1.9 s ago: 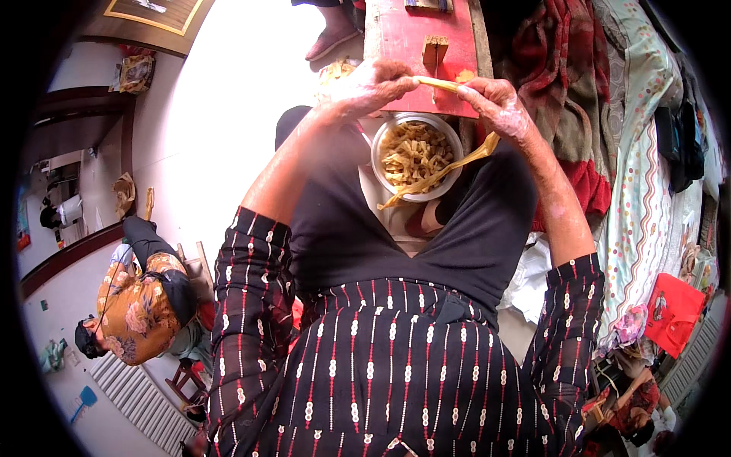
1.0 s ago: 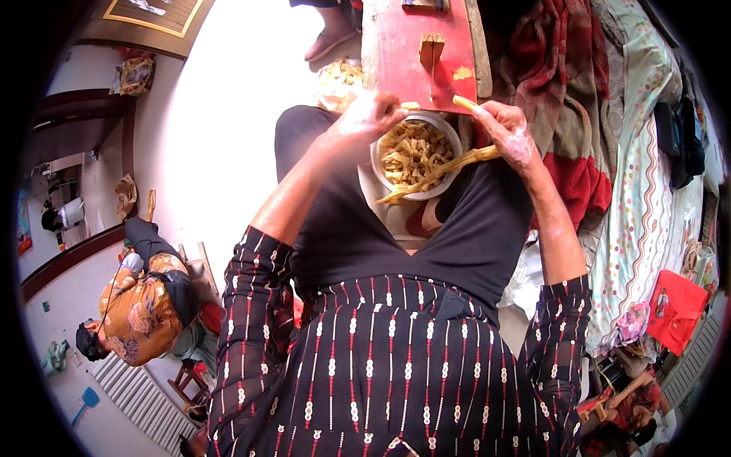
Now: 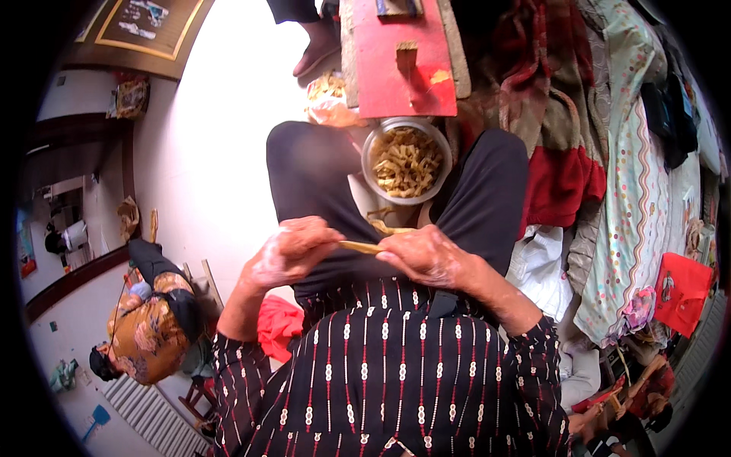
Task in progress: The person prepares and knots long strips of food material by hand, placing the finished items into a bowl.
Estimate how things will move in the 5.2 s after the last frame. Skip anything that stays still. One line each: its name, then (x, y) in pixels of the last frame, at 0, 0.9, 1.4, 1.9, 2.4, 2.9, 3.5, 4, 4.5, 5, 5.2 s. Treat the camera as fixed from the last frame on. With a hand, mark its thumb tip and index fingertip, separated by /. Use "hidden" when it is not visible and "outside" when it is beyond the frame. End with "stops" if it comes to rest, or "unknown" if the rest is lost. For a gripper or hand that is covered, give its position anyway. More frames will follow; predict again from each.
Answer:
long yellow tofu skin strip: (368, 247) (327, 248) (325, 177) (385, 181) (393, 185) (383, 200) (382, 212) (391, 216) (397, 232) (397, 237) (398, 222)
yellow tofu skin knot: hidden hidden hidden hidden hidden hidden hidden hidden hidden (388, 238) (386, 222)
left hand: (333, 248)/(339, 239) (293, 257)/(273, 261) (327, 195)/(342, 169) (384, 213)/(389, 204) (370, 217)/(367, 199) (363, 209)/(374, 191) (367, 222)/(384, 215) (383, 222)/(389, 216) (384, 237)/(394, 240) (365, 245)/(376, 247) (356, 244)/(365, 209)
right hand: (382, 260)/(388, 252) (353, 262)/(362, 256) (350, 206)/(347, 201) (385, 198)/(389, 224) (401, 187)/(392, 209) (388, 214)/(384, 220) (389, 237)/(379, 222) (402, 228)/(408, 214) (412, 253)/(415, 218) (432, 240)/(434, 238) (433, 228)/(435, 237)

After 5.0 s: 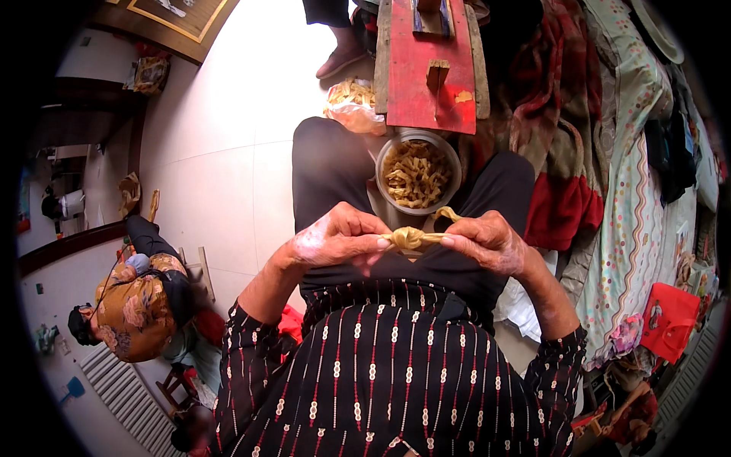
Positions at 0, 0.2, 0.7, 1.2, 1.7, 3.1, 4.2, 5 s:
long yellow tofu skin strip: (416, 239) (417, 225) (439, 225) (431, 241) (444, 118) (426, 225) (390, 239) (417, 185)
yellow tofu skin knot: (407, 239) (406, 224) (401, 231) (396, 238) (411, 110) hidden hidden hidden
left hand: (386, 242)/(394, 246) (377, 240)/(387, 210) (424, 235)/(427, 224) (395, 245)/(394, 240) (417, 114)/(410, 116) (401, 232)/(409, 201) (366, 243)/(356, 239) (404, 218)/(420, 198)
right hand: (448, 244)/(449, 244) (450, 234)/(450, 243) (450, 233)/(452, 241) (463, 245)/(460, 247) (463, 126)/(464, 137) (438, 236)/(437, 236) (407, 244)/(414, 245) (423, 202)/(417, 213)

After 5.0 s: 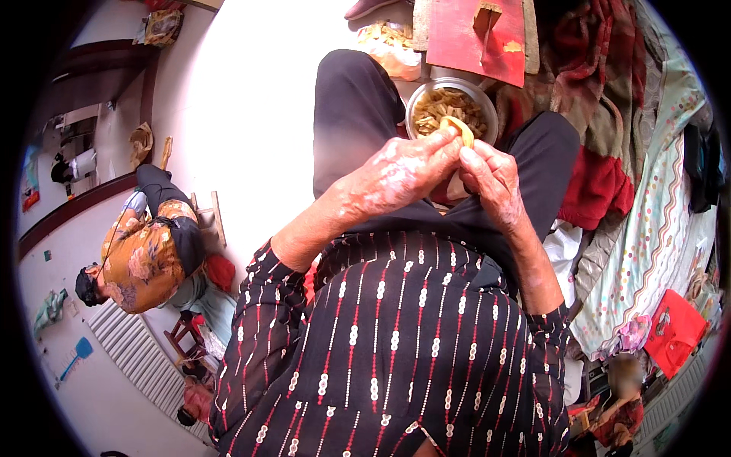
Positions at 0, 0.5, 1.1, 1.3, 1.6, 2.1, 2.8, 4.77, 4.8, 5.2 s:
long yellow tofu skin strip: (459, 129) (469, 139) (453, 151) (447, 156) (451, 164) (453, 163) (462, 171) (501, 46) (502, 45) (513, 73)
yellow tofu skin knot: hidden hidden hidden hidden hidden hidden (449, 167) (468, 31) (468, 30) (455, 58)
left hand: (441, 165)/(462, 143) (439, 161)/(438, 140) (441, 160)/(453, 147) (444, 168)/(455, 160) (443, 170)/(457, 164) (447, 166)/(455, 175) (426, 164)/(429, 173) (476, 34)/(462, 42) (476, 33)/(463, 41) (455, 59)/(442, 61)
right hand: (465, 149)/(456, 160) (475, 146)/(460, 154) (448, 179)/(449, 169) (446, 186)/(447, 181) (455, 190)/(455, 186) (468, 180)/(474, 168) (488, 191)/(493, 178) (512, 54)/(507, 60) (512, 52)/(507, 59) (520, 76)/(519, 90)

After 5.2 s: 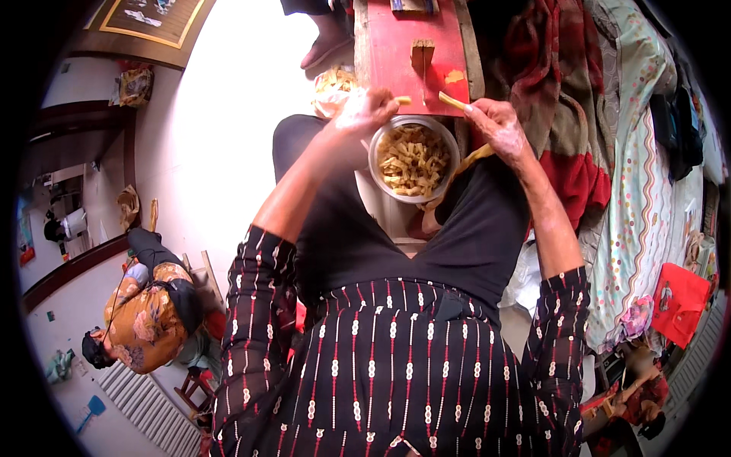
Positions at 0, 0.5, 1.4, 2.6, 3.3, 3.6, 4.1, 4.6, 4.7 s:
long yellow tofu skin strip: (459, 104) (421, 212) (436, 226) (427, 127) (409, 182) (410, 188) (406, 202) (400, 242) (404, 239)
left hand: (400, 103)/(390, 106) (390, 221)/(396, 182) (346, 267)/(345, 250) (418, 173)/(432, 155) (383, 181)/(381, 165) (399, 195)/(403, 180) (389, 210)/(405, 201) (375, 254)/(392, 252) (387, 248)/(399, 244)
right hand: (466, 105)/(468, 119) (438, 221)/(436, 220) (358, 265)/(372, 259) (433, 143)/(420, 169) (413, 193)/(404, 195) (410, 207)/(405, 204) (409, 230)/(409, 225) (408, 253)/(397, 239) (411, 248)/(403, 235)

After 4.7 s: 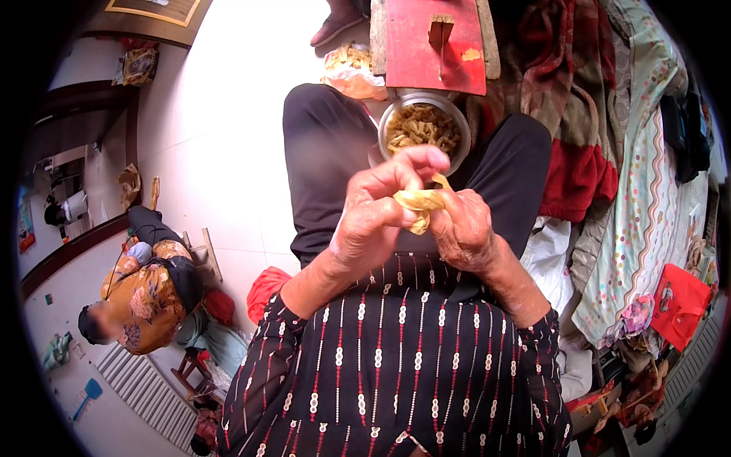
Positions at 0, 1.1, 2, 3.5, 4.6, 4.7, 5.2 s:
long yellow tofu skin strip: (420, 205) (431, 214) (424, 208) (418, 179) (470, 77) (471, 83) (434, 180)
yellow tofu skin knot: hidden hidden (415, 208) (386, 173) (412, 56) (407, 69) hidden
left hand: (404, 210)/(416, 208) (427, 215)/(439, 218) (394, 239)/(409, 174) (380, 162)/(377, 173) (411, 53)/(405, 60) (409, 65)/(403, 77) (403, 177)/(408, 149)
right hand: (425, 217)/(418, 203) (438, 230)/(451, 195) (449, 216)/(445, 207) (453, 190)/(453, 188) (470, 76)/(472, 85) (474, 85)/(475, 96) (449, 189)/(445, 187)

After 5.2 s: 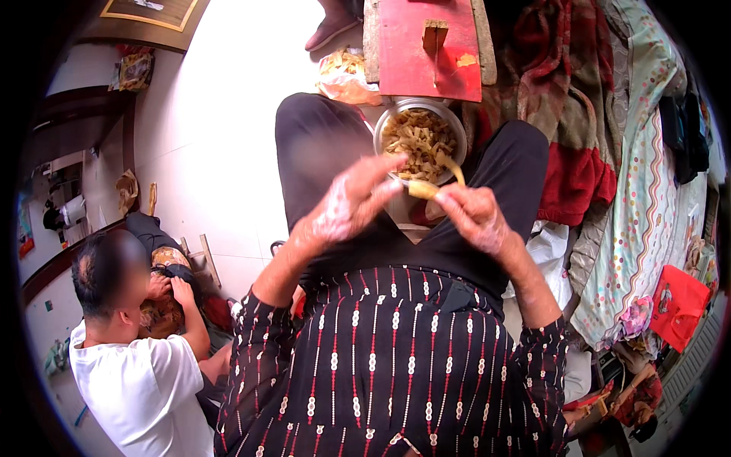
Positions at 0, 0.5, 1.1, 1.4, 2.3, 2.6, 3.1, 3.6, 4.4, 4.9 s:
long yellow tofu skin strip: (427, 191) (379, 220) (387, 234) (331, 176) (395, 177) (414, 175) (411, 178) (426, 172) (427, 211) (425, 194)
left hand: (396, 189)/(400, 161) (344, 217)/(346, 211) (356, 250)/(345, 247) (265, 173)/(287, 203) (398, 213)/(406, 199) (396, 210)/(398, 197) (396, 179)/(400, 171) (406, 192)/(418, 179) (395, 230)/(401, 240) (409, 206)/(423, 218)
right hand: (442, 201)/(439, 198) (404, 233)/(407, 230) (410, 229)/(410, 228) (379, 185)/(373, 186) (409, 188)/(397, 195) (422, 178)/(412, 193) (414, 190)/(405, 187) (427, 192)/(422, 178) (432, 217)/(426, 208) (428, 206)/(425, 193)

